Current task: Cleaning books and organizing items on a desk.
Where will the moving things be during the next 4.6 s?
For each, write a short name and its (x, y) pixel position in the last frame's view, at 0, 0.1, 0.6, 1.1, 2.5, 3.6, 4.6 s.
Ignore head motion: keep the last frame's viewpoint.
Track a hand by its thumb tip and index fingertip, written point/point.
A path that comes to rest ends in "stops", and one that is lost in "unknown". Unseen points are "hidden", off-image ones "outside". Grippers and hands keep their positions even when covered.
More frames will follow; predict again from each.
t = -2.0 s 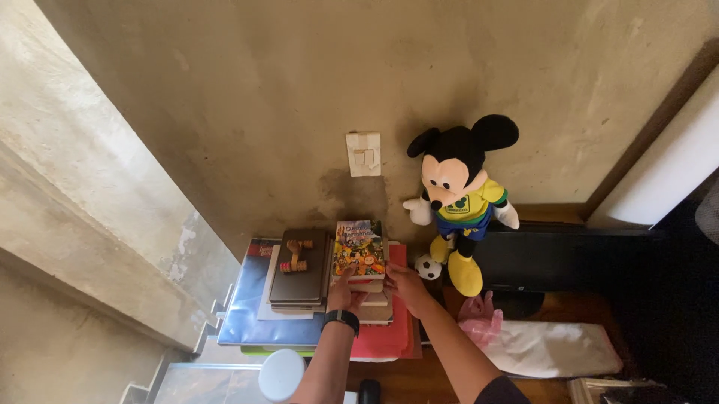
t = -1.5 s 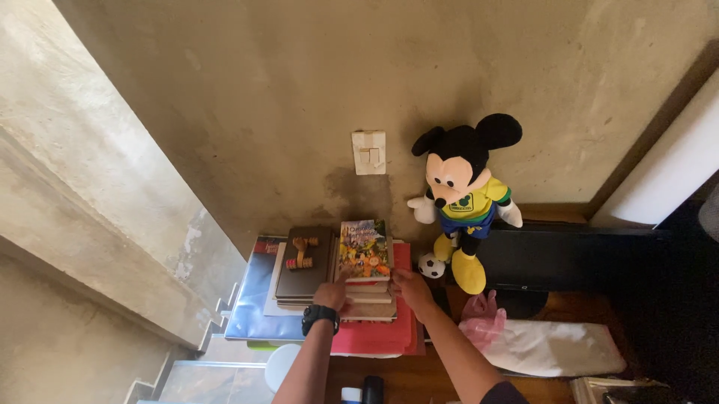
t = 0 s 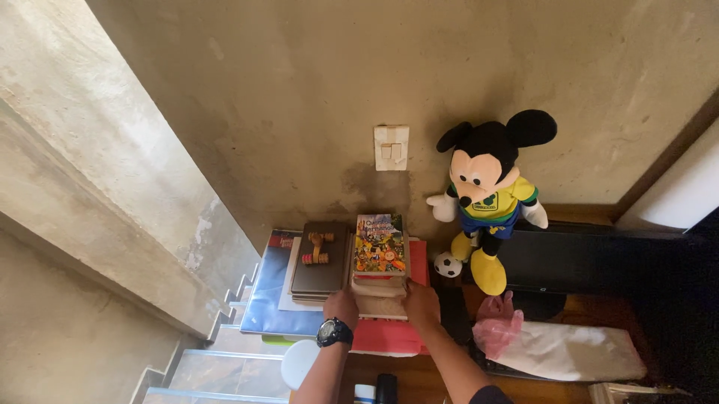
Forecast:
left hand: (349, 300)/(350, 302) (347, 301)/(352, 294) (356, 292)/(346, 259) (364, 290)/(352, 259) (363, 283)/(354, 269) (360, 358)/(358, 332) outside/(431, 392)
right hand: (402, 299)/(402, 285) (406, 300)/(404, 284) (398, 297)/(406, 255) (392, 296)/(400, 256) (397, 289)/(401, 273) (426, 340)/(423, 322) outside/(481, 390)

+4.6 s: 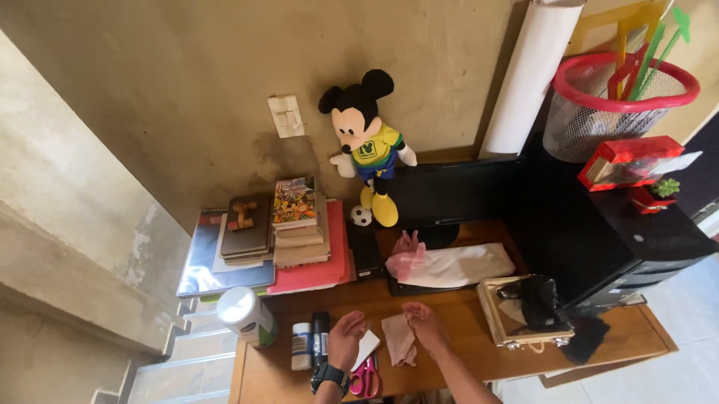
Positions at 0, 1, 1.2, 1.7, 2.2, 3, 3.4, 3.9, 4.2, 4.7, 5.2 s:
small wooden box with handle: (522, 312) (522, 312) (522, 312) (522, 312) (502, 311) (502, 311) (481, 317) (447, 319) (434, 327) (431, 321) (452, 334)
black plastic bag: (537, 301) (537, 301) (537, 301) (537, 301) (537, 301) (537, 301) (537, 301) (537, 301) (537, 301) (537, 301) (436, 312)
left hand: (362, 327)/(362, 314) (411, 331)/(411, 322) (427, 333)/(427, 321) (478, 326)/(476, 314) (485, 311)/(480, 302) (484, 315)/(481, 314) (458, 326)/(459, 320) (422, 328)/(423, 325) (405, 338)/(403, 342) (398, 331)/(397, 321) (404, 312)/(402, 309)
right hand: (410, 318)/(403, 306) (462, 330)/(455, 314) (473, 328)/(468, 316) (520, 331)/(512, 321) (556, 322)/(554, 316) (544, 327)/(544, 318) (520, 333)/(521, 321) (480, 335)/(481, 330) (468, 343)/(469, 338) (464, 323)/(469, 319) (454, 304)/(454, 304)

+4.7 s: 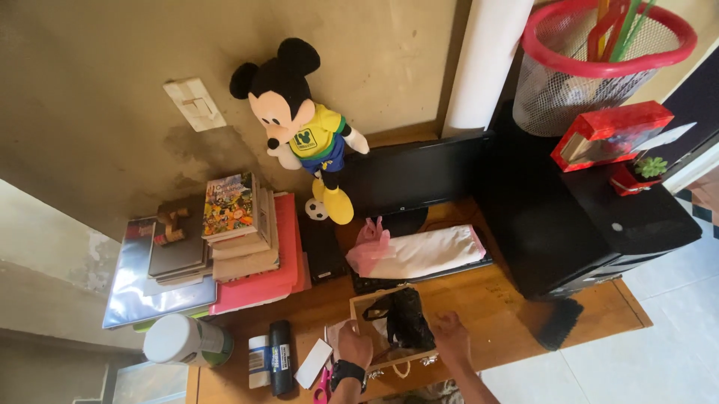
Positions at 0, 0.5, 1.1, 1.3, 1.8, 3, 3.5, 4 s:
small wooden box with handle: (392, 331) (410, 358) stops
black plastic bag: (403, 319) (400, 321) (374, 317) (376, 347) (373, 346) (364, 378) (379, 376) (400, 345)
left hand: (362, 337)/(362, 325) (367, 317)/(366, 312) (347, 298)/(324, 278) (358, 308)/(332, 267) (358, 300)/(342, 273) (342, 263)/(345, 243) (341, 255)/(352, 240) (366, 304)/(345, 301)
right hand: (433, 323)/(439, 318) (421, 305)/(422, 304) (404, 277)/(403, 282) (392, 290)/(388, 287) (440, 265)/(411, 271) (405, 264)/(389, 234) (370, 271)/(373, 254) (423, 220)/(422, 204)

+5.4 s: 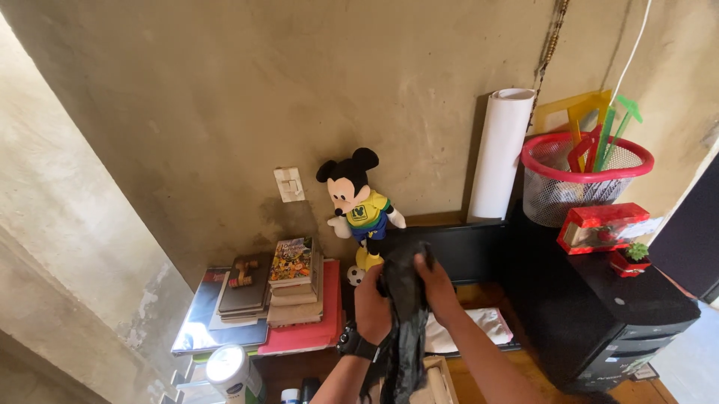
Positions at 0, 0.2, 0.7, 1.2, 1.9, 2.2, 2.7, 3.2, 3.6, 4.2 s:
black plastic bag: (403, 314) (398, 316) (400, 301) (395, 291) (396, 308) (392, 305) (391, 305) (389, 297) (393, 302) (385, 308)
left hand: (393, 284)/(392, 266) (385, 282)/(384, 274) (359, 267)/(362, 268) (362, 278)/(345, 257) (343, 270)/(340, 260) (328, 269)/(325, 261) (332, 263)/(335, 265) (328, 271)/(329, 267) (324, 272)/(321, 261) (345, 279)/(336, 258)
right hand: (417, 256)/(411, 252) (411, 263)/(420, 247) (438, 260)/(447, 273) (424, 262)/(435, 248) (436, 258)/(451, 240) (445, 253)/(456, 250) (440, 251)/(437, 249) (435, 248)/(436, 238) (447, 254)/(456, 244) (440, 240)/(440, 230)

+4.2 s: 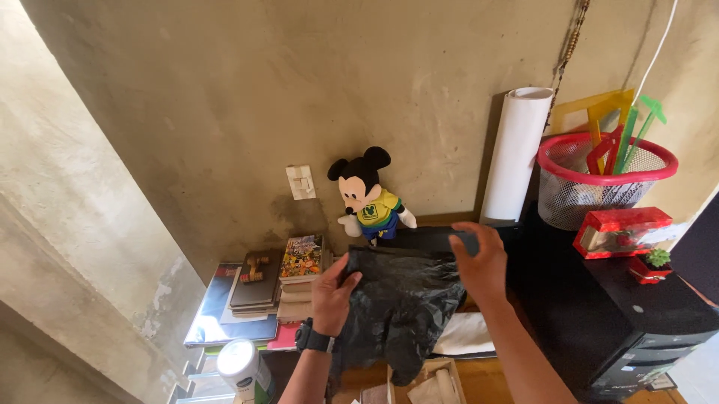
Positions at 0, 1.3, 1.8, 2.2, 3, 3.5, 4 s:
black plastic bag: (398, 305) (418, 285) (416, 283) (410, 296) (418, 294) (413, 300) (409, 318)
left hand: (359, 275)/(350, 254) (333, 340)/(332, 320) (320, 350)/(320, 341) (363, 306)/(358, 296) (371, 335)/(351, 342) (352, 371)/(331, 372) (393, 299)/(376, 275)
right hand: (455, 238)/(456, 228) (430, 201)/(426, 197) (432, 207)/(428, 204) (401, 230)/(395, 227) (397, 232)/(390, 227) (404, 229)/(396, 225) (386, 259)/(381, 254)

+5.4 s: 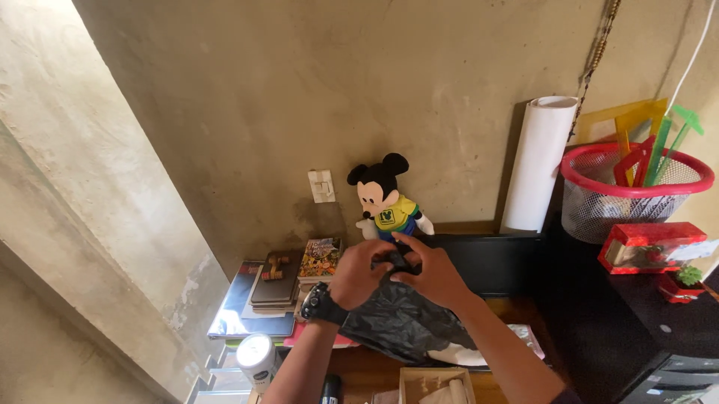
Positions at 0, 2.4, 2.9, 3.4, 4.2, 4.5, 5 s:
black plastic bag: (399, 314) (326, 310) (348, 294) (367, 304) (359, 312) (362, 309) (380, 295)
left hand: (392, 264)/(395, 244) (319, 226)/(322, 221) (338, 235)/(327, 207) (307, 253)/(304, 233) (332, 261)/(329, 257) (351, 266)/(346, 260) (370, 274)/(374, 268)
right hand: (394, 275)/(392, 232) (440, 299)/(427, 292) (350, 246)/(360, 213) (401, 240)/(406, 210) (386, 278)/(371, 259) (376, 267)/(367, 244) (378, 247)/(380, 233)

